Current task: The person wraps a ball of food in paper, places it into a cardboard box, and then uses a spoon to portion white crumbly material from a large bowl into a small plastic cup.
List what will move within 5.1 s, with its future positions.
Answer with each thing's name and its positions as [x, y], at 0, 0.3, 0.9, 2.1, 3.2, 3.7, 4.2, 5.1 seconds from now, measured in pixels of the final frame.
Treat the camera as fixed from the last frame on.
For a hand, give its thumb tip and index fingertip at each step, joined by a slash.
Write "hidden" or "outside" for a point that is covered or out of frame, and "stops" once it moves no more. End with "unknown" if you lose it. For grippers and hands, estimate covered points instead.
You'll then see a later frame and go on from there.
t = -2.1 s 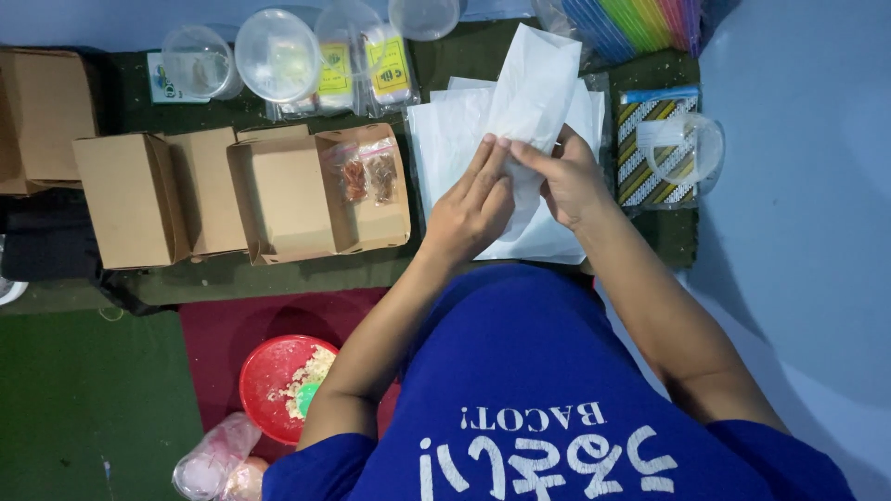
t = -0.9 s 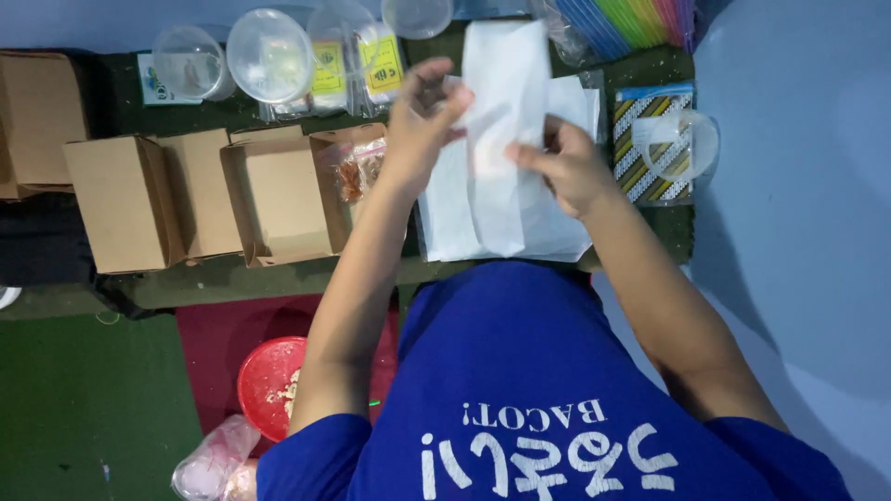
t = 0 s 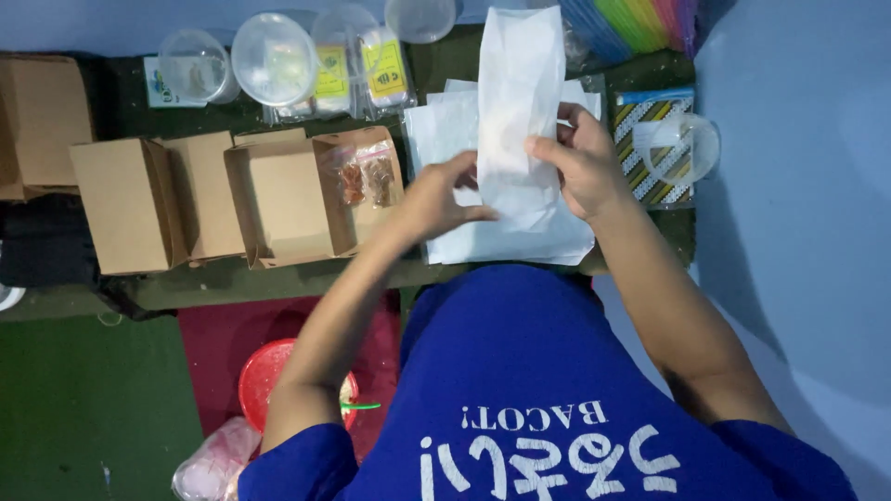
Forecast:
white paper-wrapped food ball: [518, 132] [502, 139] [512, 156] [500, 140] [488, 154] [386, 207] [355, 226] [412, 218]
cardboard food box with sauce packets: [315, 195] [315, 195] [315, 195] [315, 195] [315, 195] [315, 195] [315, 195] [380, 182]
left hand: [494, 218]/[492, 165] [460, 89]/[502, 80] [505, 160]/[495, 161] [520, 190]/[497, 166] [495, 159]/[467, 119] [406, 204]/[376, 173] [362, 224]/[338, 184] [288, 224]/[284, 203]
right hand: [528, 139]/[545, 112] [524, 167]/[530, 133] [531, 154]/[557, 108] [514, 127]/[529, 95] [500, 171]/[515, 134] [441, 215]/[445, 181] [398, 219]/[403, 203] [477, 210]/[471, 183]

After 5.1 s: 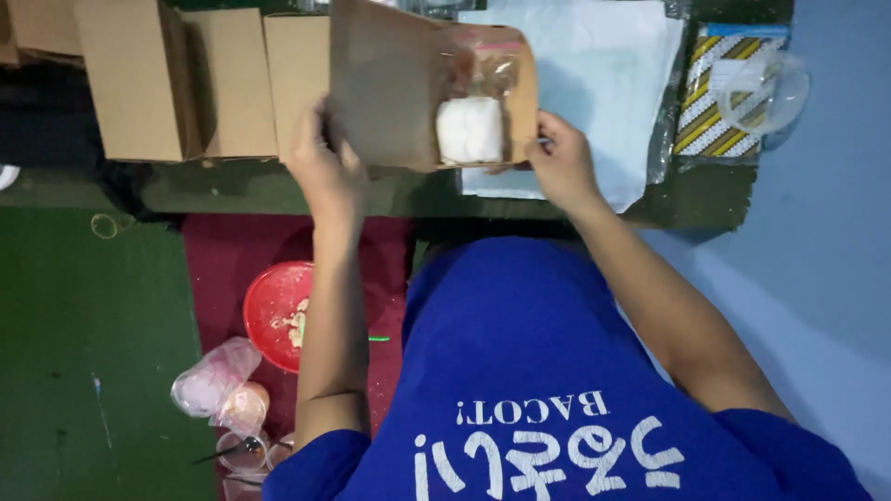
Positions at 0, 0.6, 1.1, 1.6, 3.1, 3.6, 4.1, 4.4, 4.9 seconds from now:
white paper-wrapped food ball: [471, 129] [527, 135] [536, 127] [536, 127] [536, 127] hidden hidden hidden hidden
cardboard food box with sauce packets: [432, 90] [494, 99] [504, 94] [497, 95] [524, 92] [541, 89] stops
left hand: [329, 121]/[328, 95] [408, 120]/[405, 97] [420, 168]/[429, 142] [413, 161]/[413, 135] [480, 170]/[486, 152] [564, 161]/[577, 160] [568, 163]/[575, 163] [564, 155]/[580, 149] [555, 160]/[571, 134]
right hand: [528, 141]/[525, 110] [538, 150]/[545, 119] [447, 171]/[442, 155] [448, 159]/[445, 154] [484, 156]/[487, 155] [580, 140]/[589, 124] [576, 137]/[583, 125] [575, 143]/[580, 129] [569, 174]/[567, 149]

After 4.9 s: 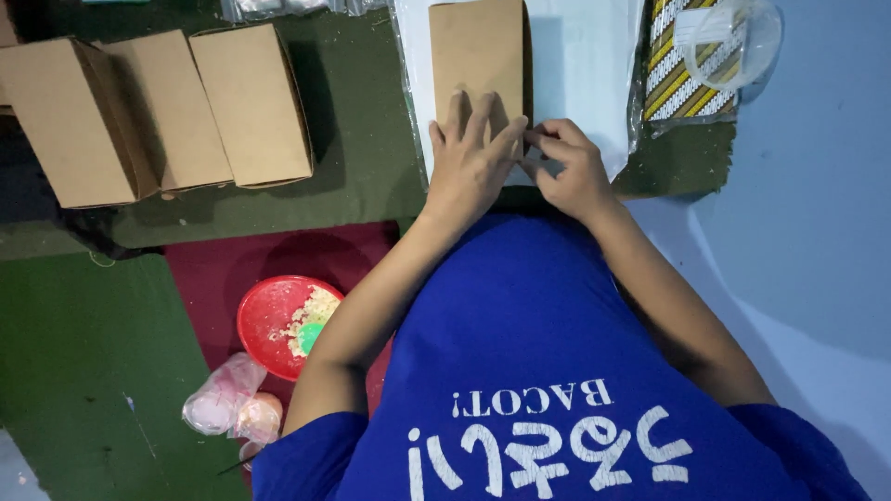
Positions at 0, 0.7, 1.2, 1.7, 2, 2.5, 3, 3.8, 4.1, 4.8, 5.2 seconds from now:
cardboard food box with sauce packets: [480, 75] [476, 70] [276, 76] [151, 114] [141, 107] stops
empty cardboard food box: hidden hidden hidden hidden hidden hidden hidden outside outside [435, 95] [455, 98]
left hand: [511, 148]/[522, 118] [530, 142]/[468, 71] [353, 149]/[282, 82] [200, 142]/[147, 120] [354, 132]/[310, 103] [467, 178]/[465, 171] [203, 199]/[195, 198] outside outside [461, 163]/[451, 148] [472, 152]/[418, 100]
right hand: [528, 159]/[521, 134] [524, 108]/[507, 102] [402, 153]/[383, 115] [493, 140]/[500, 96] [548, 145]/[565, 103] [546, 139]/[559, 95] [340, 115]/[307, 32] [151, 107]/[89, 39] [184, 120]/[140, 58] [482, 123]/[493, 86] [504, 112]/[513, 69]

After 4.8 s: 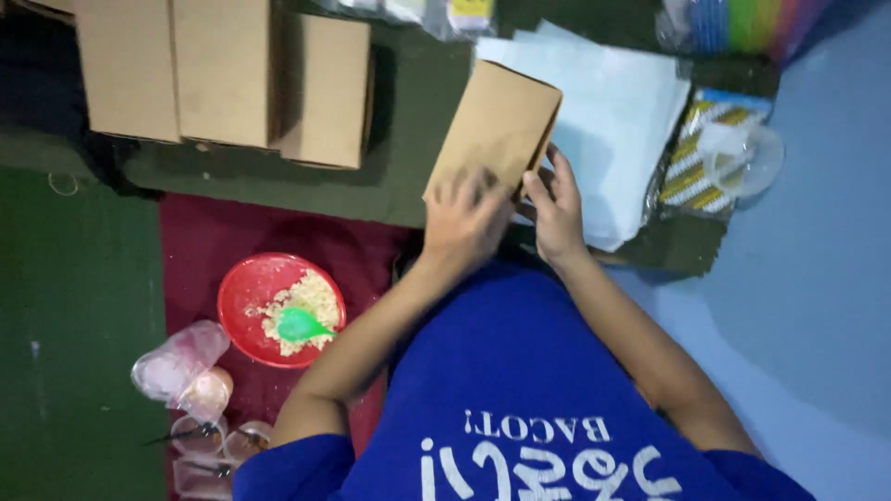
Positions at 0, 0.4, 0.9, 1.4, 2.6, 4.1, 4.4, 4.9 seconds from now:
empty cardboard food box: [493, 136] [515, 146] [466, 138] [396, 115] [389, 128] stops
small clear plastic cup: hidden hidden hidden hidden [543, 170] [240, 427] [248, 447] [260, 454]
left hand: [508, 202]/[505, 188] [522, 196]/[489, 140] [361, 153]/[371, 137] [335, 135]/[299, 105] [489, 252]/[469, 221] [302, 420]/[251, 427] [332, 440]/[281, 450] [335, 469]/[289, 477]
right hand: [528, 172]/[543, 143] [552, 169]/[566, 136] [544, 157]/[547, 131] [477, 147]/[483, 124] [553, 208]/[556, 197] [273, 422]/[255, 426] [282, 431]/[265, 438] [296, 432]/[280, 437]

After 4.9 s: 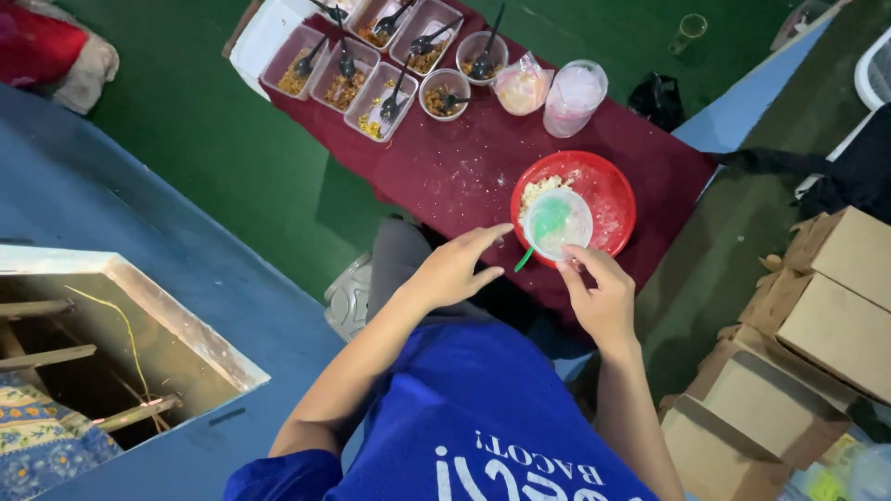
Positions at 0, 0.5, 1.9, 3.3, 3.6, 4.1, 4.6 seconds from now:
small clear plastic cup: [558, 223] [533, 215] [477, 182] [456, 169] [453, 168] [455, 167] [440, 157]
left hand: [499, 268]/[512, 224] [485, 254]/[493, 209] [419, 167]/[424, 153] [414, 174]/[418, 162] stops
right hand: [559, 261]/[564, 248] [533, 250]/[540, 237] [469, 203]/[475, 197] [459, 187]/[460, 183] [458, 187]/[457, 184] [459, 185]/[458, 181] [450, 186]/[460, 166]

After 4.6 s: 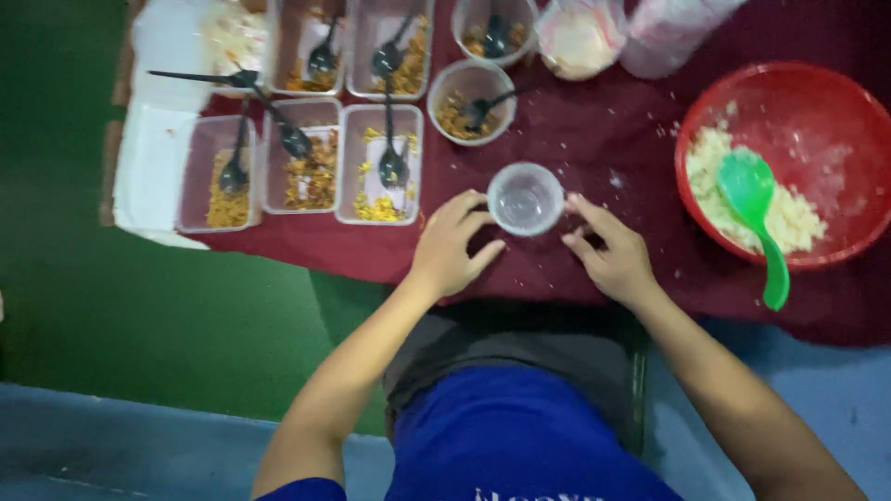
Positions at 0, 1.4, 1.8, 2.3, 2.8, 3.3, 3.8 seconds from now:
small clear plastic cup: [525, 199] [488, 182] stops
large red bowl: [785, 164] [647, 185] [644, 188] [644, 187] [647, 190] stops
green plastic rice spoon: [755, 206] [755, 206] [635, 226] [703, 176] [626, 191] [650, 202] [639, 213]
left hand: [502, 244]/[495, 221] [470, 212]/[470, 197] [561, 277]/[550, 257] [569, 227]/[541, 180] stops
right hand: [566, 234]/[570, 197] [607, 261]/[593, 259] [659, 256]/[674, 254] [730, 205]/[740, 198] [651, 206]/[640, 190] [679, 215]/[671, 198] [663, 234]/[674, 210]

